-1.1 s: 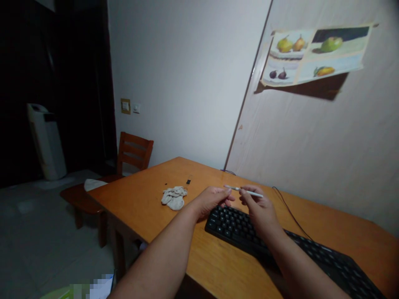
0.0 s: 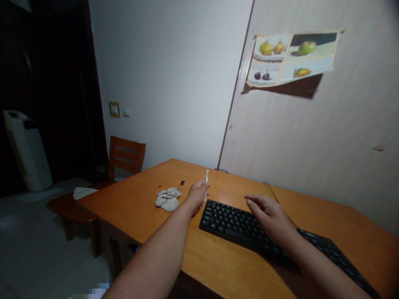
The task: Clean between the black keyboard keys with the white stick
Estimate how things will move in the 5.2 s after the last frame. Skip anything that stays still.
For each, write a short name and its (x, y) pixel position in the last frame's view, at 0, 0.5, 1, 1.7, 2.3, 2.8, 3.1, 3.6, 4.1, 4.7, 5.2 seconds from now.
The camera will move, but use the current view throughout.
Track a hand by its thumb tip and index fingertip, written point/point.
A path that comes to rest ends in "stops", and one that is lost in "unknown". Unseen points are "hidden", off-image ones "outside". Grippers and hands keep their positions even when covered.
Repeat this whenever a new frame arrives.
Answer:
white stick brush: (206, 185) (208, 187) (236, 190) (277, 188) (336, 232) (338, 233) (336, 232) hidden hidden hidden hidden
crumpled off-white cloth: (168, 199) (168, 199) (168, 199) (168, 199) (168, 199) (168, 199) (168, 199) (168, 199) (168, 199) (157, 201) (158, 200)
left hand: (209, 184)/(209, 187) (211, 186)/(211, 188) (243, 190)/(236, 192) (261, 193)/(257, 193) (246, 199)/(243, 199) (242, 198)/(238, 199) (241, 198)/(237, 199) (236, 194)/(234, 196) (207, 178)/(203, 176) (184, 193)/(175, 191) (186, 190)/(176, 190)
right hand: (249, 202)/(245, 199) (251, 209)/(251, 215) (252, 207)/(247, 200) (284, 198)/(282, 201) (338, 238)/(345, 245) (343, 242)/(345, 245) (343, 241)/(346, 245) (331, 214)/(334, 226) (323, 214)/(332, 231) (321, 215)/(328, 230) (319, 215)/(328, 231)

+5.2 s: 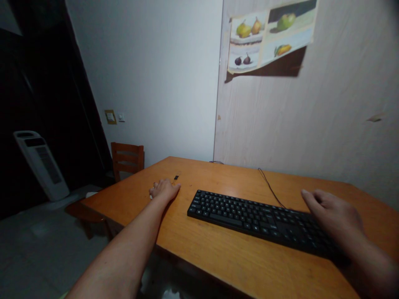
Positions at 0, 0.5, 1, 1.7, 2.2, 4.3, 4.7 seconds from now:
crumpled off-white cloth: (152, 195) (154, 194) (157, 192) (160, 192) (163, 191) (164, 193) (161, 194)
small black binder clip: (176, 177) (176, 177) (176, 177) (188, 181) stops
left hand: (179, 184)/(170, 185) (178, 182)/(173, 184) (176, 184)/(174, 184) (181, 185)/(179, 186) (185, 186)/(181, 187) (185, 185)/(183, 186) (179, 186)/(180, 186)
right hand: (302, 194)/(312, 208) (310, 193)/(318, 208) (310, 193)/(318, 207) (309, 193)/(318, 207) (316, 192)/(323, 206) (321, 203)/(334, 215) unknown

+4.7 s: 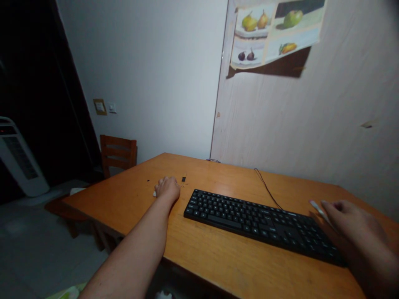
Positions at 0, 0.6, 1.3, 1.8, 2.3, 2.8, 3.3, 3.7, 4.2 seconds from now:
crumpled off-white cloth: (155, 193) (154, 193) (152, 193) (200, 181) (253, 203) (271, 210) (278, 220) (284, 205) (274, 205)
left hand: (175, 184)/(175, 184) (177, 178)/(177, 181) (174, 178)/(174, 182) (201, 165)/(203, 166) (250, 175)/(249, 175) (262, 181)/(266, 183) (269, 190)/(274, 194) (224, 168)/(227, 174) (203, 173)/(201, 180)

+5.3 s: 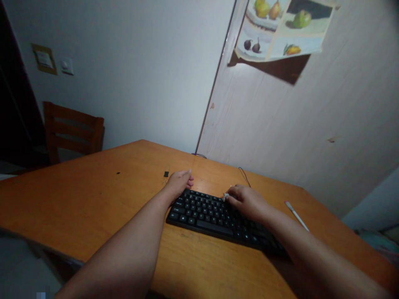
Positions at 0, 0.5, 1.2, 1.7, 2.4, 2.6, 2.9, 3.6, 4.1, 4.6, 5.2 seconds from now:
crumpled off-white cloth: (226, 197) (227, 199) (184, 189) (191, 190) (220, 198) (230, 199) (241, 202) (274, 210) (238, 195) (209, 193) (222, 200)
left hand: (192, 171)/(192, 180) (190, 169)/(192, 179) (179, 161)/(191, 176) (185, 162)/(194, 179) (197, 172)/(195, 183) stops
right hand: (227, 197)/(227, 199) (232, 202)/(228, 201) (187, 190)/(187, 189) (195, 193)/(194, 192) (226, 203)/(221, 201) (236, 205)/(229, 203) (248, 210)/(241, 208) (281, 218)/(274, 216) (241, 197)/(239, 197) (210, 197)/(210, 197) (227, 203)/(223, 202)

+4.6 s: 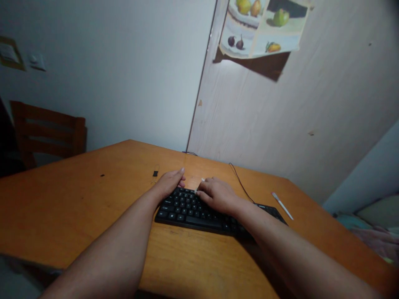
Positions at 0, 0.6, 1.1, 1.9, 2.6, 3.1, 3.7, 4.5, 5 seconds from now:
crumpled off-white cloth: (198, 190) (212, 196) (222, 198) (242, 202) (197, 191) (193, 192) (187, 194) (210, 199) (228, 199)
left hand: (186, 169)/(185, 181) (185, 169)/(185, 181) (186, 169)/(185, 180) (186, 169)/(184, 180) (180, 164)/(184, 179) (173, 160)/(184, 177) (176, 161)/(184, 178) (179, 163)/(183, 178) (180, 164)/(183, 178)
right hand: (199, 193)/(200, 194) (216, 198)/(213, 198) (230, 203)/(225, 201) (249, 207)/(244, 206) (202, 192)/(199, 192) (179, 195)/(174, 193) (194, 199)/(187, 198) (217, 204)/(211, 203) (225, 200)/(224, 202)

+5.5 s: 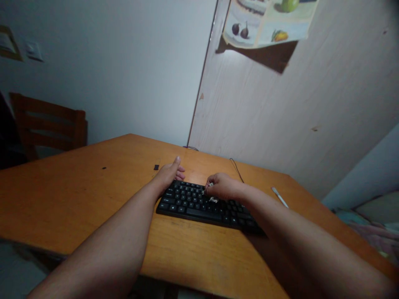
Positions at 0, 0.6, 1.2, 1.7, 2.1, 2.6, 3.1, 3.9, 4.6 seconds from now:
crumpled off-white cloth: (213, 196) (236, 199) (258, 203) (272, 208) (284, 210) (275, 208) (288, 211) (232, 197) (176, 183)
left hand: (180, 157)/(184, 172) (180, 157)/(183, 172) (181, 157)/(183, 172) (181, 158)/(184, 171) (181, 158)/(183, 172) (181, 157)/(183, 171) (179, 157)/(181, 170) (171, 154)/(181, 170) (169, 154)/(183, 169)
right hand: (209, 195)/(207, 193) (231, 199)/(231, 198) (252, 203)/(253, 202) (267, 206)/(266, 205) (278, 208)/(280, 207) (269, 206)/(271, 204) (281, 208)/(286, 209) unknown

